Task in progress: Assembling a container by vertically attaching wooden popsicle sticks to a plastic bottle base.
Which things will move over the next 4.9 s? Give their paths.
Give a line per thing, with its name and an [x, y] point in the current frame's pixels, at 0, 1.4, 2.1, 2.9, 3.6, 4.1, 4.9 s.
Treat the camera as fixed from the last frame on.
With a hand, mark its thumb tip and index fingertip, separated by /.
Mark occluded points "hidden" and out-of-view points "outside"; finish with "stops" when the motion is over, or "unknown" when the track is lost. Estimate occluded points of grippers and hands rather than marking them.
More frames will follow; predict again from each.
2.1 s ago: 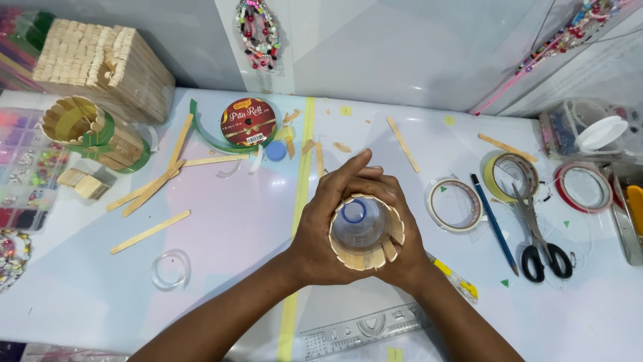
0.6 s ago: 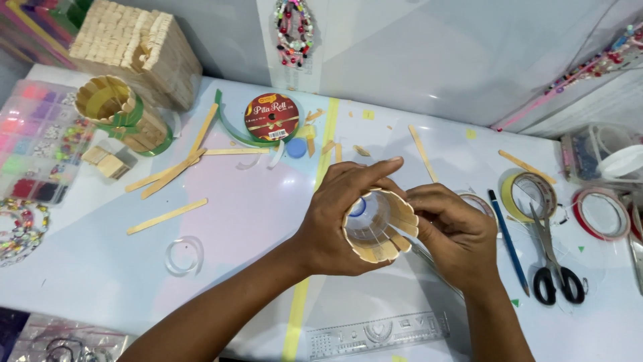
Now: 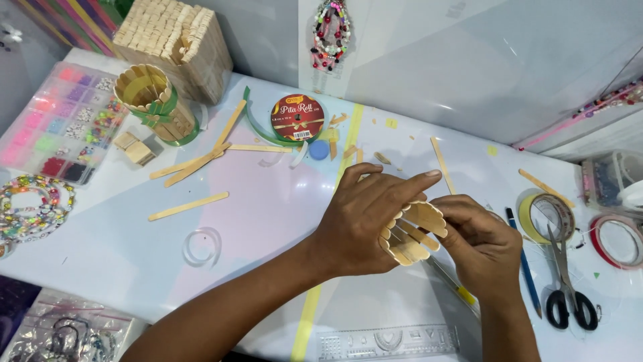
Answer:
plastic bottle base covered with popsicle sticks: [412, 232] [373, 202] [383, 205] [377, 197] [423, 231] [415, 239] [403, 247]
left hand: [421, 219]/[432, 177] [400, 189]/[389, 149] [416, 218]/[400, 158] [406, 197]/[383, 149] [446, 287]/[438, 170] [439, 290]/[446, 177] [425, 302]/[452, 174]
right hand: [434, 227]/[429, 213] [408, 219]/[410, 191] [357, 251]/[415, 187] [371, 238]/[411, 187] [385, 247]/[405, 193] [396, 244]/[401, 203] [413, 215]/[400, 205]

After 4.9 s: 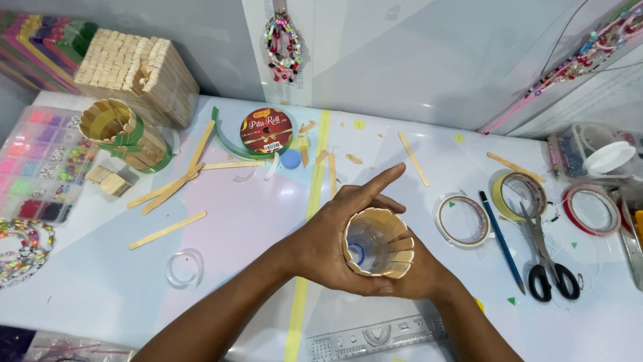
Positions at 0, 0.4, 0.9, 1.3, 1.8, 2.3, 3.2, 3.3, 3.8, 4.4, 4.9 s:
plastic bottle base covered with popsicle sticks: [378, 243] [382, 227] [379, 241] [376, 242] [372, 242] [365, 226] [349, 204] [350, 204] [357, 210] stops
left hand: [390, 294]/[400, 169] [408, 286]/[363, 149] [414, 265]/[373, 164] [407, 255]/[377, 172] [402, 256]/[377, 175] [399, 252]/[373, 161] [385, 227]/[352, 140] [384, 228]/[353, 140] [388, 236]/[362, 147] stops
right hand: [391, 211]/[378, 204] [395, 203]/[367, 202] [393, 198]/[366, 203] [351, 229]/[357, 206] [350, 232]/[365, 210] [340, 241]/[360, 197] [387, 219]/[383, 198] [384, 221]/[382, 200] [387, 221]/[387, 209] stops

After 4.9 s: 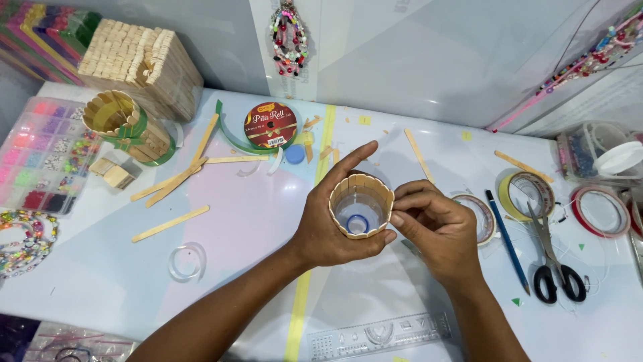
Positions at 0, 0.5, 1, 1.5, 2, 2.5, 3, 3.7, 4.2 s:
plastic bottle base covered with popsicle sticks: [361, 205] [360, 205] [343, 198] [352, 205] [351, 203] [349, 201] [360, 198] [370, 195] [361, 191]
left hand: [392, 232]/[372, 142] [389, 232]/[372, 142] [360, 193]/[349, 131] [375, 208]/[363, 142] [378, 210]/[361, 142] [360, 157]/[335, 150] [372, 175]/[337, 151] [388, 200]/[343, 135] [365, 172]/[335, 139]
right hand: [391, 218]/[391, 208] [390, 216]/[390, 208] [396, 205]/[390, 198] [382, 210]/[376, 184] [377, 213]/[377, 187] [365, 219]/[375, 174] [371, 209]/[382, 169] [397, 196]/[395, 162] [408, 194]/[397, 168]

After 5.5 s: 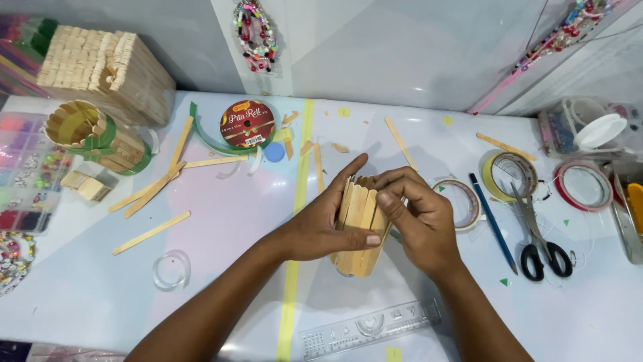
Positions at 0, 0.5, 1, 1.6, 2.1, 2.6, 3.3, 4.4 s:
plastic bottle base covered with popsicle sticks: [362, 225] [361, 221] [357, 202] [361, 205] [368, 196] [361, 182] [305, 168] [283, 174]
left hand: [379, 245]/[365, 157] [377, 251]/[361, 152] [369, 242]/[327, 131] [372, 245]/[337, 133] [384, 237]/[335, 133] [390, 234]/[305, 155] [347, 200]/[294, 113] [272, 186]/[312, 115]
right hand: [380, 193]/[379, 214] [391, 192]/[377, 181] [352, 272]/[359, 167] [338, 242]/[359, 162] [344, 221]/[368, 157] [342, 212]/[368, 163] [311, 241]/[349, 173] [333, 241]/[332, 236]

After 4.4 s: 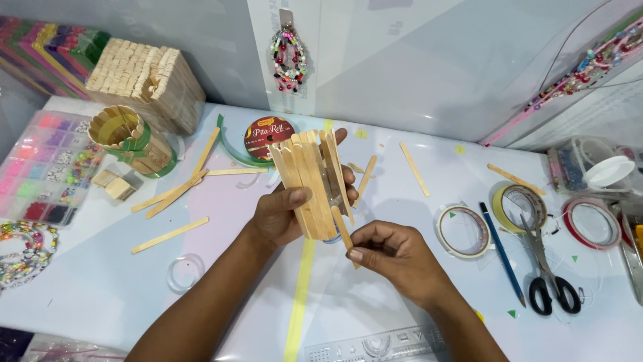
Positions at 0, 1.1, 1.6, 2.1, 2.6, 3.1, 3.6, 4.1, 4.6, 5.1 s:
plastic bottle base covered with popsicle sticks: [312, 186] [347, 193] [348, 196] [354, 199] [357, 200] [356, 201] [360, 200] [361, 200] [361, 208] [360, 209]
wooden popsicle stick: [345, 235] [382, 204] [369, 205] [366, 206] [370, 206] [366, 206] [368, 205] [367, 206] [366, 213] [365, 212]
left hand: [305, 196]/[342, 135] [339, 183]/[360, 172] [335, 180]/[362, 177] [341, 184]/[361, 167] [366, 209]/[367, 181] [364, 209]/[368, 182] [369, 206]/[369, 186] [373, 212]/[372, 175] [373, 215]/[376, 172] [369, 217]/[378, 174]
right hand: [351, 254]/[349, 250] [382, 232]/[380, 216] [370, 234]/[374, 217] [366, 232]/[370, 217] [365, 233]/[372, 226] [364, 235]/[372, 228] [363, 236]/[372, 234] [362, 239]/[373, 238] [392, 180]/[400, 155] [367, 183]/[370, 185]

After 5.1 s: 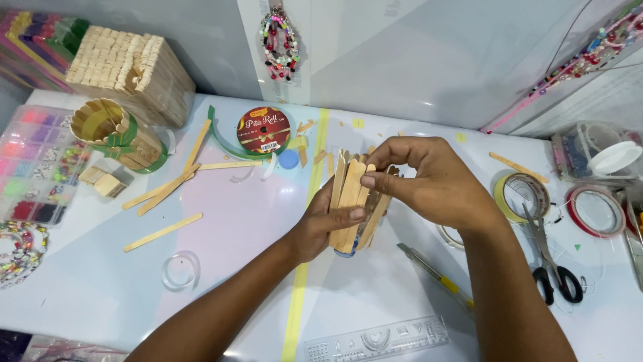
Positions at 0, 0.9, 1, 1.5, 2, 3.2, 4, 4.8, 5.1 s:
left hand: [364, 212]/[374, 166] [364, 209]/[374, 178] [364, 208]/[376, 178] [363, 208]/[376, 176] [363, 207]/[375, 176] [368, 213]/[376, 173] [373, 228]/[379, 178] [353, 182]/[374, 161] [359, 196]/[373, 166]
right hand: [361, 176]/[365, 178] [362, 179]/[366, 177] [363, 177]/[367, 177] [362, 178]/[368, 176] [363, 178]/[368, 175] [359, 201]/[370, 208] [357, 200]/[369, 208] [355, 205]/[372, 211] [354, 206]/[370, 211]

